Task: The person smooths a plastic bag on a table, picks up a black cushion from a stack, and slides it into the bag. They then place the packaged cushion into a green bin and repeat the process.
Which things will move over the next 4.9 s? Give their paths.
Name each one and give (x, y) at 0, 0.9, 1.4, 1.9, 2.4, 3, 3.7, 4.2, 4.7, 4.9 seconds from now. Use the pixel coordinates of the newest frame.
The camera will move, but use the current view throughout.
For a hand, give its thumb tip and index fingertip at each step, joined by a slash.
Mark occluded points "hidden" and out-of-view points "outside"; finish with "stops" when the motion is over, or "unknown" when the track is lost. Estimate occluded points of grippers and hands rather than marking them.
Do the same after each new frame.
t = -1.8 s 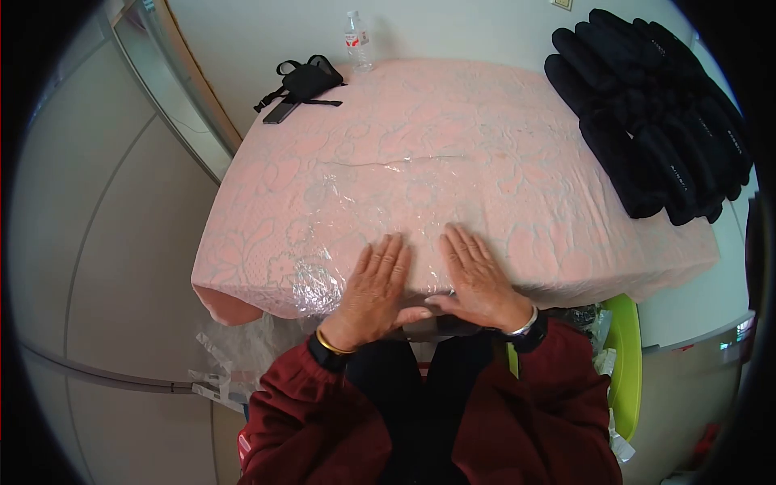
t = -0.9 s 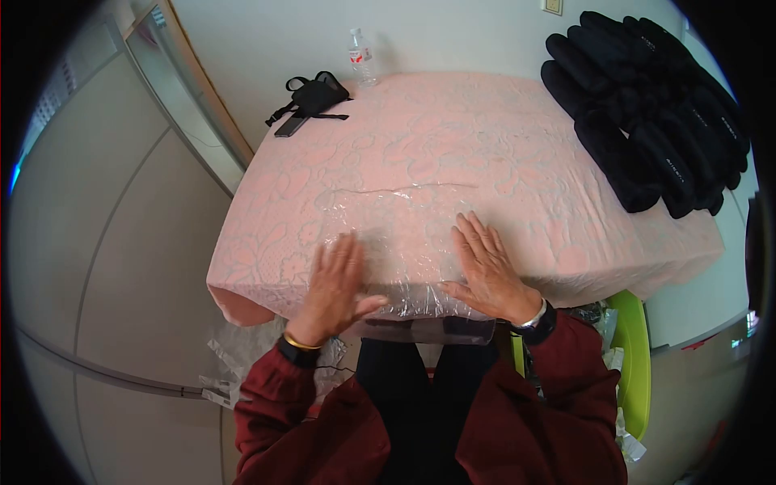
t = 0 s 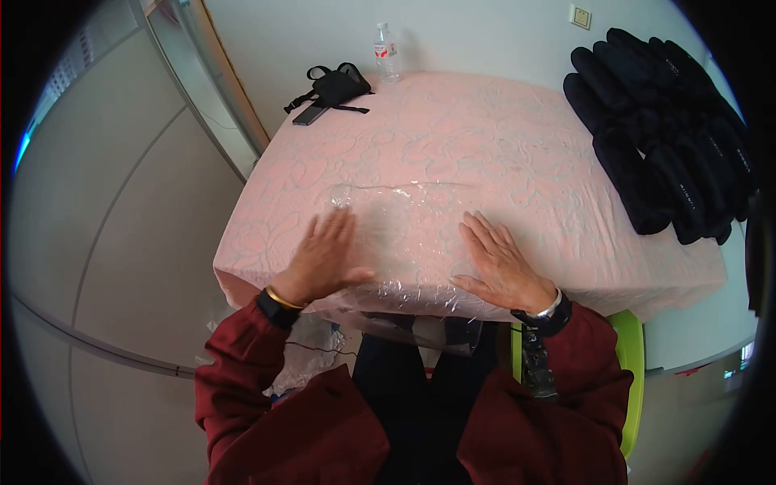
clear plastic bag with white handle strip: (410, 269) (431, 245) (463, 259) (447, 231) (457, 234) (476, 223) (447, 219) (437, 212) stops
left hand: (374, 276)/(350, 216) (314, 265)/(296, 230) (389, 340)/(377, 316) (318, 228)/(316, 215) (356, 302)/(328, 267) (352, 274)/(354, 266) (311, 266)/(310, 255) (454, 301)/(439, 244) (358, 273)/(330, 225) (356, 269)/(329, 224)
right hand: (453, 285)/(463, 228) (495, 246)/(523, 213) (545, 253)/(567, 258) (538, 260)/(551, 239) (485, 274)/(493, 237) (421, 293)/(440, 237) (537, 278)/(558, 247) (434, 296)/(447, 244) (514, 272)/(535, 225) (513, 269)/(535, 225)

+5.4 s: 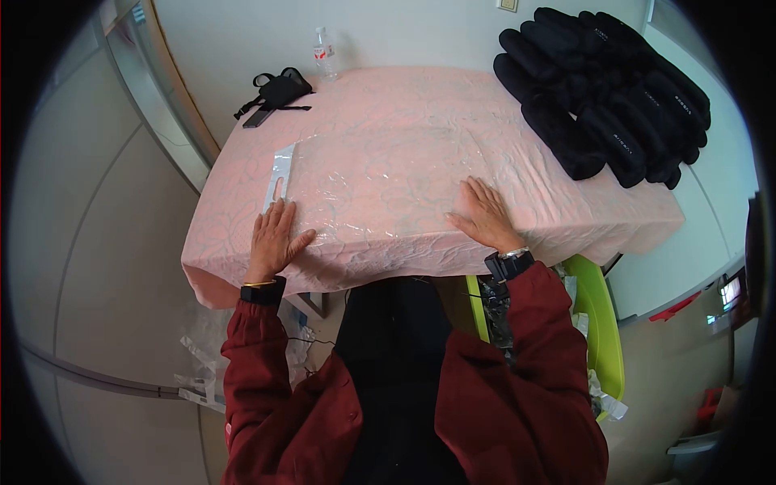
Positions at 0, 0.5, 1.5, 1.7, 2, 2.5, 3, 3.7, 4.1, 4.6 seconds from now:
clear plastic bag with white handle strip: (378, 184) (376, 186) (376, 200) (372, 206) (369, 205) (366, 202) (370, 208) (350, 212) (365, 217) (358, 213)
left hand: (312, 233)/(289, 203) (320, 240)/(295, 207) (302, 253)/(281, 218) (317, 253)/(293, 212) (411, 237)/(393, 194) (295, 233)/(269, 206) (281, 225)/(266, 200) (266, 242)/(251, 224) (272, 245)/(257, 224) (284, 269)/(285, 269)
right hand: (450, 216)/(467, 180) (448, 224)/(460, 185) (465, 245)/(476, 202) (455, 243)/(467, 194) (404, 248)/(410, 197) (452, 228)/(459, 183) (426, 299)/(425, 285) (431, 237)/(416, 236) (449, 191)/(437, 191) (424, 215)/(416, 201)

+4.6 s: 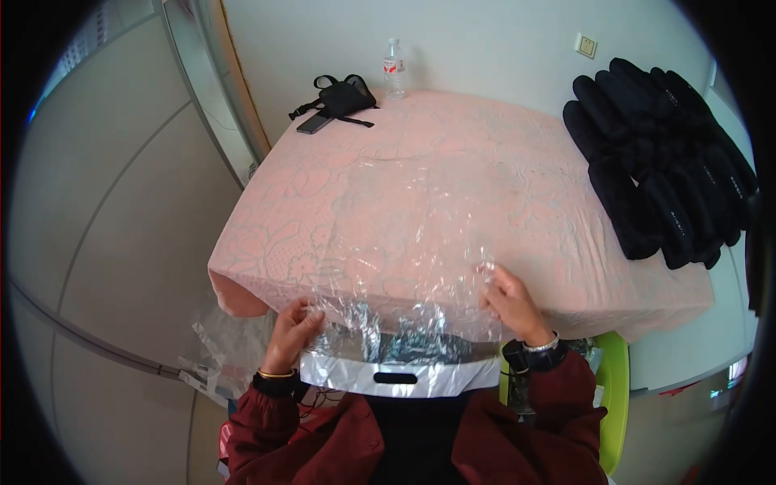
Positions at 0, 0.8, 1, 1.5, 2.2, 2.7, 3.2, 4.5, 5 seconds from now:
clear plastic bag with white handle strip: (412, 269) (385, 247) (392, 244) (407, 224) (393, 222) (413, 214) (421, 222) (411, 235) (416, 242)
left hand: (320, 311)/(321, 310) (375, 299)/(379, 305) (318, 280)/(326, 288) (425, 300)/(425, 277) (344, 279)/(326, 232) (315, 277)/(296, 231) (466, 297)/(449, 241) (472, 297)/(459, 240) (325, 254)/(301, 221)
right hand: (482, 285)/(476, 266) (474, 323)/(470, 328) (502, 309)/(500, 311) (485, 285)/(496, 249) (506, 285)/(511, 245) (522, 284)/(525, 249) (445, 290)/(448, 246) (449, 299)/(458, 246) (499, 284)/(515, 241)

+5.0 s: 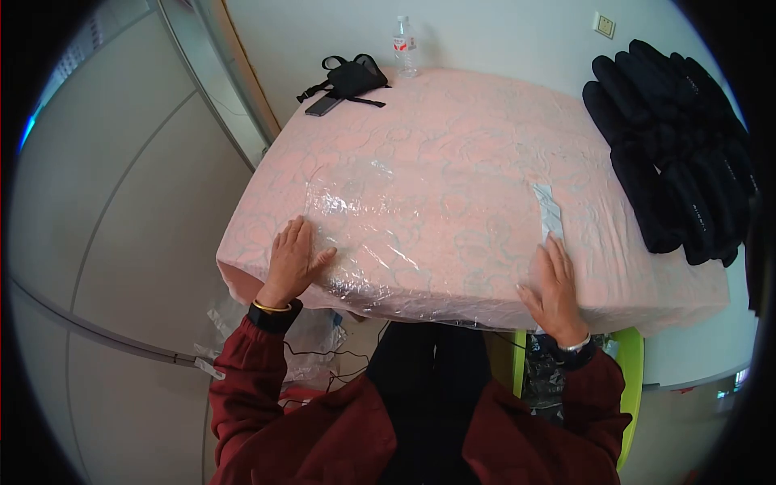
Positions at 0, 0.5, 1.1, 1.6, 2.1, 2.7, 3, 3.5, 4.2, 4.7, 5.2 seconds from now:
clear plastic bag with white handle strip: (430, 245) (440, 244) (436, 264) (425, 241) (444, 223) (451, 213) stops
left hand: (334, 254)/(308, 218) (329, 250)/(309, 221) (344, 305)/(337, 293) (378, 336)/(374, 331) (403, 297)/(403, 253) (396, 262)/(380, 221) (450, 282)/(439, 235) (411, 266)/(391, 217) (428, 319)/(416, 256) (433, 321)/(439, 273) (361, 291)/(368, 269)
right hand: (518, 294)/(538, 249) (496, 315)/(485, 315) (482, 298)/(473, 292) (504, 228)/(495, 222) (526, 258)/(540, 226) (481, 290)/(501, 250) (458, 285)/(473, 241) (476, 283)/(494, 239) (492, 312)/(505, 251) (481, 303)/(505, 250) (504, 322)/(512, 276)

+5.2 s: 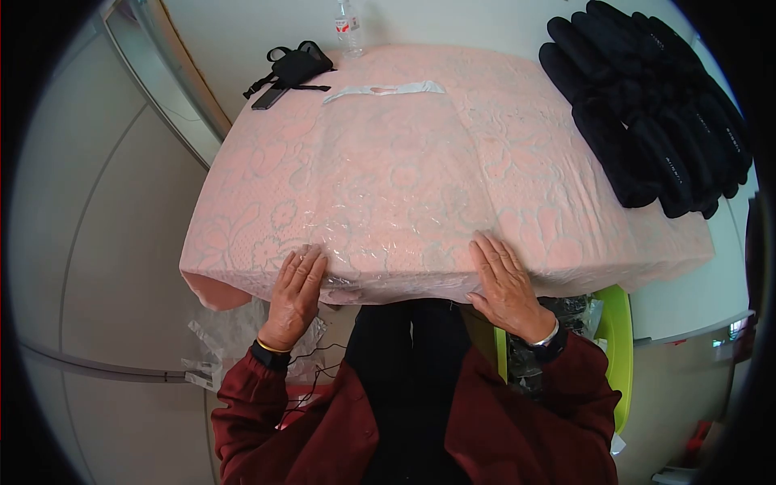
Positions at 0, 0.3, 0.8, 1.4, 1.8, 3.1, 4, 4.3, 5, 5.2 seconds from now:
clear plastic bag with white handle strip: (398, 182) (394, 184) (390, 179) (389, 193) (387, 215) (376, 225) (383, 236) (378, 249) (385, 246) (384, 254)
left hand: (320, 281)/(323, 257) (341, 307)/(318, 264) (426, 283)/(397, 219) (344, 307)/(304, 252) (353, 313)/(322, 257) (398, 304)/(364, 238) (339, 300)/(303, 248) (404, 314)/(373, 246) (332, 283)/(296, 229) (333, 279)/(294, 221)
right hand: (473, 294)/(474, 246) (507, 267)/(508, 231) (442, 287)/(451, 215) (471, 297)/(483, 233) (470, 294)/(486, 229) (438, 297)/(459, 229) (451, 311)/(471, 238) (435, 295)/(457, 226) (460, 281)/(482, 215) (472, 264)/(495, 201)

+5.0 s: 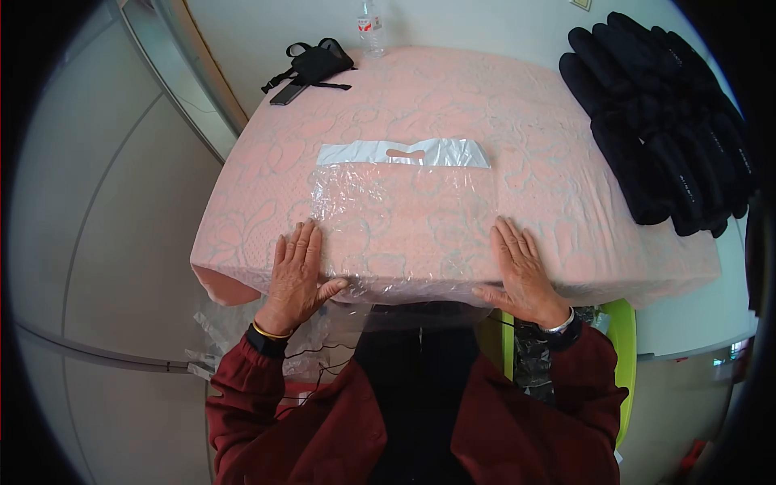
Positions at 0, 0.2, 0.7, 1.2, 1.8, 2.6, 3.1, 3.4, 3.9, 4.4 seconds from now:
clear plastic bag with white handle strip: (405, 252) (404, 258) (408, 256) (413, 254) (424, 225) (425, 177) (437, 205) (445, 224) (438, 218) (438, 218)
left hand: (348, 286)/(313, 229) (350, 282)/(312, 221) (424, 271)/(407, 201) (318, 242)/(305, 206) (328, 247)/(304, 175) (333, 198)/(328, 171) (384, 329)/(389, 305) (398, 364)/(406, 347) (425, 384)/(434, 361) (394, 402)/(395, 382)
right hand: (476, 290)/(501, 226) (490, 274)/(515, 212) (446, 255)/(455, 196) (489, 235)/(507, 190) (516, 174)/(514, 181) (462, 288)/(455, 250) (457, 338)/(454, 304) (473, 339)/(480, 313) (447, 343)/(441, 334) (477, 390)/(468, 381)

